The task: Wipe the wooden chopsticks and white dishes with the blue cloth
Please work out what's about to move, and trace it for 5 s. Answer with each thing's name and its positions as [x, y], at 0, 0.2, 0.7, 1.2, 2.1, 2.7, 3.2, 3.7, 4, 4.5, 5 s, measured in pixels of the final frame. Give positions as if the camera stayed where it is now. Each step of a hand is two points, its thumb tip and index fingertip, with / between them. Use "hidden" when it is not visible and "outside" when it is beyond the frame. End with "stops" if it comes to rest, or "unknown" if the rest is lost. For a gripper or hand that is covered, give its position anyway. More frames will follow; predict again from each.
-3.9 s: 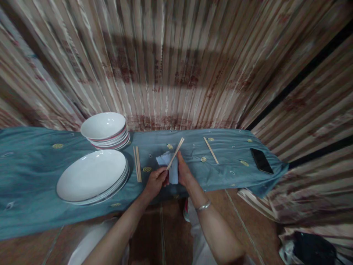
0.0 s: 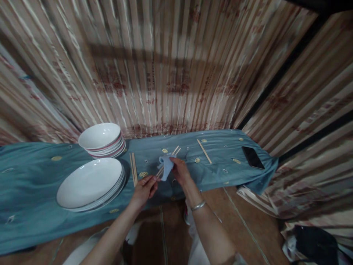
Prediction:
blue cloth: [167, 166] [177, 159] [161, 170] [162, 170] [175, 160] [149, 178] [170, 162] [177, 157] [167, 164] [149, 178] [158, 183]
pair of wooden chopsticks: [168, 163] [168, 169] [166, 159] [169, 156] [165, 168] [158, 161] [165, 166] [165, 168] [162, 167] [157, 162] [158, 161]
right hand: [170, 158]/[170, 159] [179, 154]/[180, 154] [163, 163]/[163, 164] [163, 163]/[163, 162] [178, 153]/[178, 154] [151, 171]/[150, 169] [173, 156]/[174, 156] [179, 152]/[179, 153] [170, 157]/[170, 158] [152, 170]/[152, 171] [156, 176]/[155, 176]

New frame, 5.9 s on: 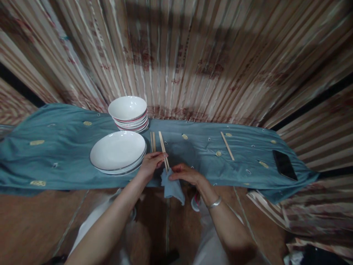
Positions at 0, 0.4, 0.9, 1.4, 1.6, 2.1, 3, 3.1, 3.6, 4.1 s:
blue cloth: [172, 186] [171, 189] [172, 182] [172, 188] [173, 184] [174, 184] [197, 170] [198, 171] [197, 177] [197, 178]
pair of wooden chopsticks: [164, 154] [166, 154] [169, 156] [167, 155] [170, 156] [170, 155] [178, 155] [180, 155] [185, 156] [186, 156]
left hand: [169, 154]/[167, 158] [170, 154]/[166, 158] [173, 158]/[170, 163] [172, 155]/[167, 159] [174, 158]/[170, 162] [174, 156]/[171, 160] [179, 153]/[177, 156] [181, 153]/[179, 157] [187, 154]/[184, 158] [188, 156]/[186, 158]
right hand: [169, 179]/[170, 180] [168, 181]/[168, 181] [170, 174]/[168, 173] [168, 181]/[169, 180] [171, 176]/[170, 174] [171, 177]/[170, 176] [193, 160]/[188, 157] [190, 159]/[186, 158] [183, 161]/[182, 162] [184, 161]/[183, 163]

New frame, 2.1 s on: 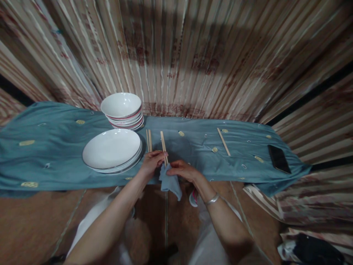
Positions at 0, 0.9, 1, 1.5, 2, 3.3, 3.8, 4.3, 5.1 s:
blue cloth: [170, 181] [193, 166] [193, 167] [193, 174] [193, 174] [205, 168] [212, 156] [235, 153] [236, 151]
pair of wooden chopsticks: [164, 152] [172, 152] [174, 152] [180, 153] [181, 153] [184, 149] [213, 141] [219, 140] [219, 139]
left hand: [170, 153]/[166, 157] [175, 150]/[173, 153] [177, 150]/[175, 154] [182, 151]/[180, 154] [183, 153]/[182, 155] [186, 153]/[186, 152] [188, 159]/[185, 155] [187, 164]/[186, 160] [182, 163]/[181, 158]
right hand: [166, 175]/[166, 173] [189, 157]/[184, 153] [186, 155]/[182, 155] [179, 158]/[178, 159] [180, 158]/[179, 160] [185, 158]/[185, 155] [213, 147]/[214, 146] [219, 144]/[221, 143] [221, 141]/[221, 141]

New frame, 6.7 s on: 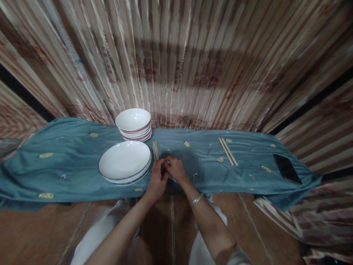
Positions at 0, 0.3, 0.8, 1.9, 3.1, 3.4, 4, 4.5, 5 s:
blue cloth: [170, 175] [172, 175] [174, 174] [193, 167] [185, 170] [190, 168] [202, 159] [200, 161] [189, 165]
pair of wooden chopsticks: [157, 155] [157, 155] [164, 151] [183, 153] [186, 156] [192, 155] [193, 164] [192, 162] [190, 155]
left hand: [165, 173]/[165, 160] [162, 175]/[162, 159] [168, 166]/[165, 160] [184, 165]/[185, 165] [185, 166]/[185, 171] [191, 168]/[188, 176] [194, 171]/[193, 175] [191, 168]/[190, 170] [190, 167]/[186, 173]
right hand: [164, 162]/[163, 161] [160, 164]/[162, 163] [167, 161]/[166, 160] [197, 154]/[190, 156] [187, 160]/[184, 160] [193, 155]/[192, 156] [207, 149]/[206, 151] [205, 150]/[204, 153] [193, 154]/[191, 155]

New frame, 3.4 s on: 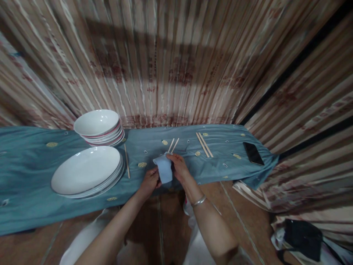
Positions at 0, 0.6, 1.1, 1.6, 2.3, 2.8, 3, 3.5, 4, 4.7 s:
blue cloth: [164, 169] [177, 158] [175, 159] [163, 165] [174, 158] [156, 170] [158, 168] [170, 159] [172, 159] [159, 166]
pair of wooden chopsticks: [169, 154] [172, 162] [170, 161] [167, 154] [168, 162] [162, 155] [164, 154] [170, 159] [168, 160] [163, 157]
left hand: [165, 168]/[164, 177] [168, 171]/[169, 174] [164, 168]/[165, 170] [164, 167]/[161, 174] [163, 171]/[164, 176] [159, 168]/[153, 176] [159, 169]/[155, 175] [162, 170]/[162, 175] [160, 169]/[159, 177] [157, 168]/[155, 177]
right hand: [167, 155]/[166, 156] [181, 147]/[181, 148] [178, 148]/[179, 151] [166, 153]/[166, 155] [177, 147]/[177, 149] [158, 160]/[158, 160] [160, 159]/[159, 159] [175, 149]/[175, 151] [176, 148]/[176, 151] [162, 156]/[162, 158]

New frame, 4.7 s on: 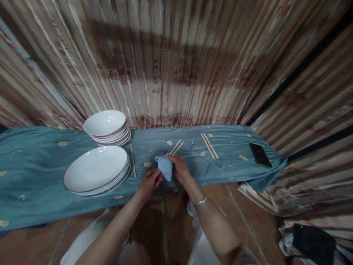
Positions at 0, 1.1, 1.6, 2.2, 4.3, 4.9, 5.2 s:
blue cloth: [165, 166] hidden [164, 167] [163, 167] hidden [161, 170] [168, 177]
left hand: [163, 168]/[161, 177] [161, 169]/[161, 178] [160, 168]/[162, 177] [162, 170]/[162, 174] [165, 170]/[164, 177] [162, 169]/[161, 177] [154, 164]/[155, 163]

